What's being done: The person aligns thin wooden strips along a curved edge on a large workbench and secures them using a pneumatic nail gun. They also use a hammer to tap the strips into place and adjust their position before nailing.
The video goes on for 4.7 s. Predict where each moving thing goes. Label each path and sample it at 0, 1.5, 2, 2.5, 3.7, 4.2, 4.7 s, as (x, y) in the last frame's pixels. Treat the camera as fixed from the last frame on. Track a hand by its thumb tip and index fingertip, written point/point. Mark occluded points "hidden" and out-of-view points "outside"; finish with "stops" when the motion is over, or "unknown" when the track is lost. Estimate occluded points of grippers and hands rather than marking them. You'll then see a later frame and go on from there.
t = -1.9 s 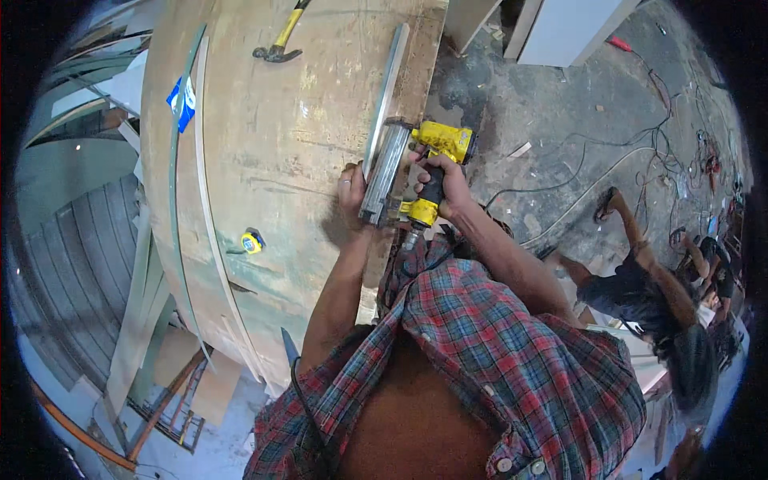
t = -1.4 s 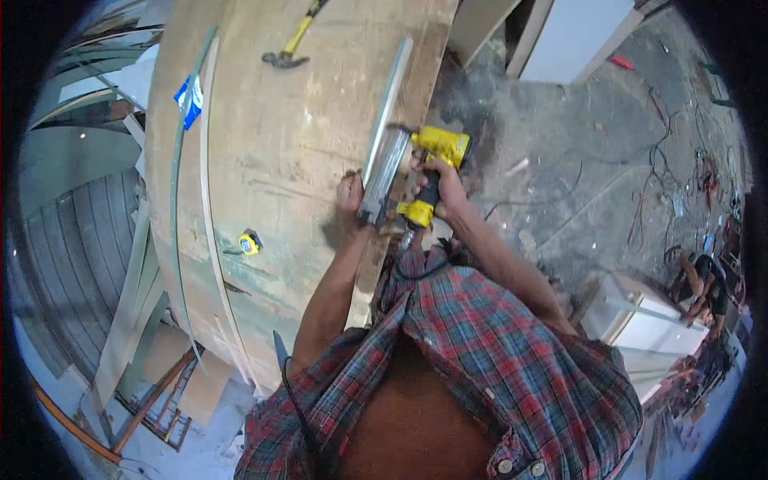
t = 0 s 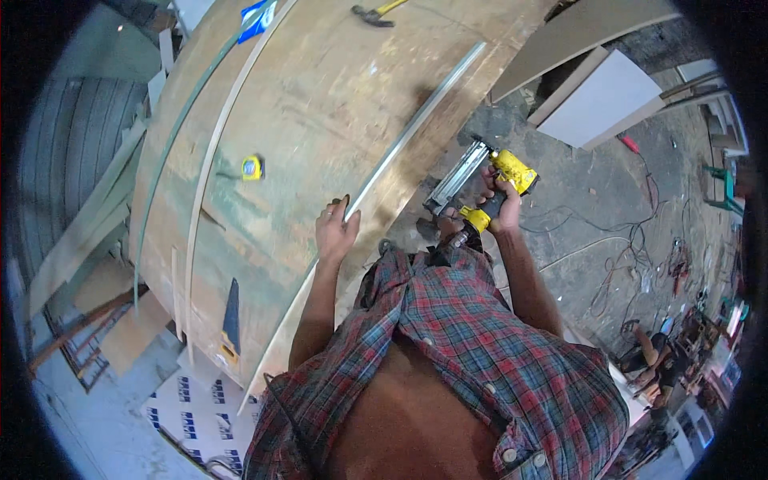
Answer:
yellow pneumatic nail gun: (487, 187) (412, 219) (415, 209) (416, 209) (439, 168) (439, 169) (492, 250)
long pale green-edged wooden strip: (365, 192) (361, 205) (365, 201) (366, 194) (364, 192) (361, 190) (334, 232)
left hand: (358, 213)/(348, 197) (354, 221)/(351, 213) (354, 227)/(350, 212) (350, 222)/(348, 214) (347, 222)/(346, 212) (342, 226)/(341, 216) (309, 287)/(297, 268)
right hand: (498, 182)/(491, 168) (420, 215)/(415, 203) (423, 205)/(418, 195) (420, 205)/(419, 193) (444, 164)/(441, 154) (444, 165)/(440, 156) (502, 253)/(503, 240)

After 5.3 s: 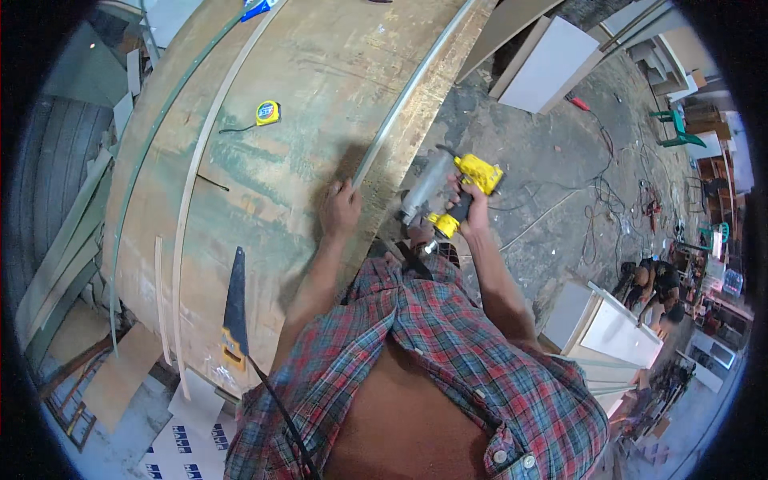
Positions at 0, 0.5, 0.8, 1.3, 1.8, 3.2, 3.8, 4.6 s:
yellow pneumatic nail gun: (457, 191) (428, 153) (429, 150) (427, 150) (429, 143) (404, 202) (400, 209) (457, 230)
long pale green-edged wooden strip: (366, 162) (371, 160) (371, 160) (370, 161) (371, 159) (357, 181) (356, 184) (351, 156)
left hand: (358, 191)/(350, 182) (362, 190)/(354, 179) (360, 194)/(353, 182) (359, 191)/(354, 184) (361, 191)/(355, 181) (345, 223)/(336, 216) (344, 216)/(338, 215) (321, 202)/(313, 213)
right hand: (464, 185)/(459, 174) (435, 146)/(428, 140) (436, 145)/(428, 137) (433, 147)/(425, 139) (435, 139)/(430, 132) (412, 194)/(402, 185) (407, 201)/(399, 192) (458, 230)/(452, 225)

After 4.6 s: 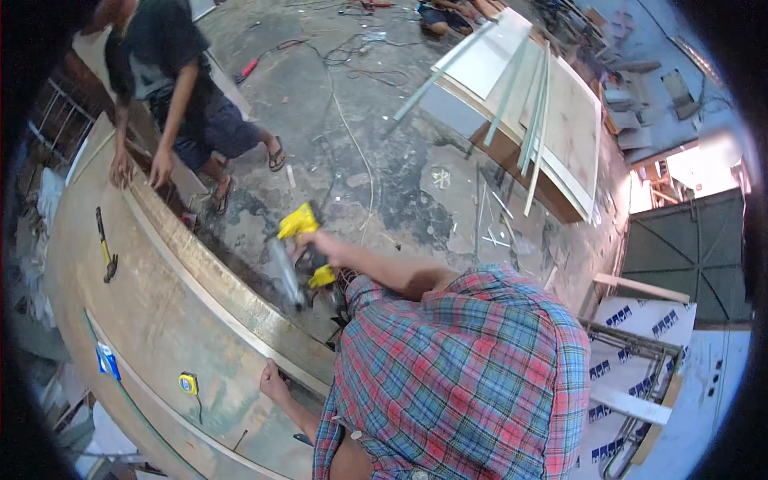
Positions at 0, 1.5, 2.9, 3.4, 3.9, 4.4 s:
yellow pneumatic nail gun: (299, 246) (336, 237) (268, 301) (257, 279) (259, 249) (273, 245)
long pale green-edged wooden strip: (234, 324) (254, 331) (268, 334) (261, 334) (244, 327) (244, 327)
left hand: (266, 360)/(276, 368) (291, 361)/(285, 363) (293, 360)/(287, 361) (296, 359)/(277, 365) (290, 292)/(251, 297) (302, 310)/(288, 321)
right hand: (299, 245)/(294, 250) (337, 226)/(332, 227) (263, 294)/(259, 299) (252, 271)/(245, 278) (257, 241)/(246, 245) (271, 228)/(263, 230)

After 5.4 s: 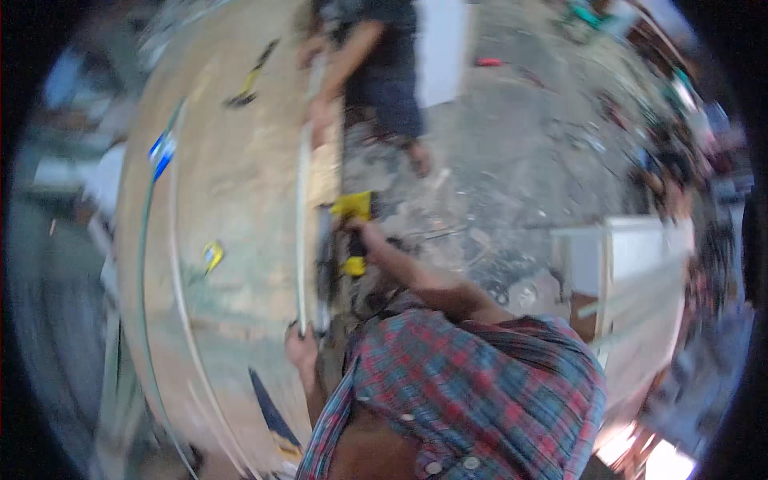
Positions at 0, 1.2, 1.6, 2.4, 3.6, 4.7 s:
yellow pneumatic nail gun: (347, 233) (341, 221) (329, 220) (303, 236) (317, 234) hidden
long pale green-edged wooden strip: (302, 258) (297, 253) (289, 256) (269, 263) (289, 201) hidden
left hand: (310, 324)/(302, 320) (305, 325)/(284, 314) (298, 321)/(277, 313) (280, 334)/(273, 332) (399, 191)/(389, 182) (531, 92)/(524, 91)
right hand: (347, 222)/(343, 225) (334, 235)/(338, 231) (329, 238)/(340, 237) (307, 257)/(325, 262) (544, 266)/(539, 269) (601, 169)/(596, 170)

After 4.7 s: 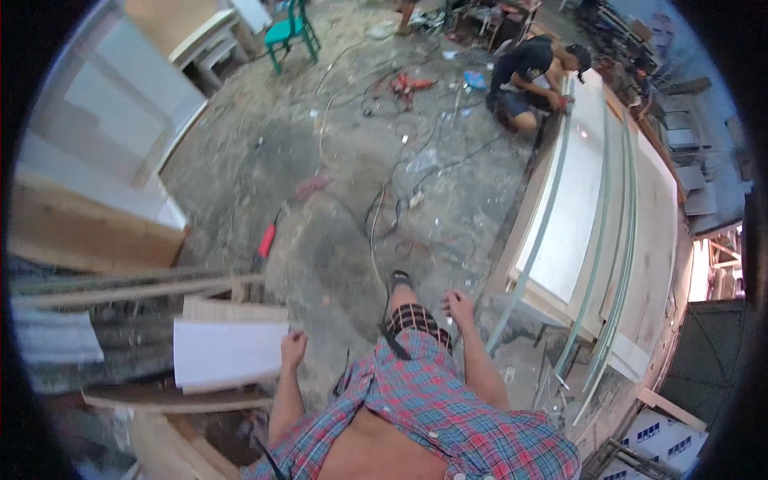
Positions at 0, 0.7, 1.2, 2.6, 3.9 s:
left hand: (308, 333)/(305, 334) (316, 205)/(317, 211) (288, 86)/(289, 89) (353, 20)/(353, 27) outside
right hand: (449, 295)/(446, 296) (435, 148)/(435, 153) (406, 126)/(411, 136) (402, 7)/(401, 10) outside

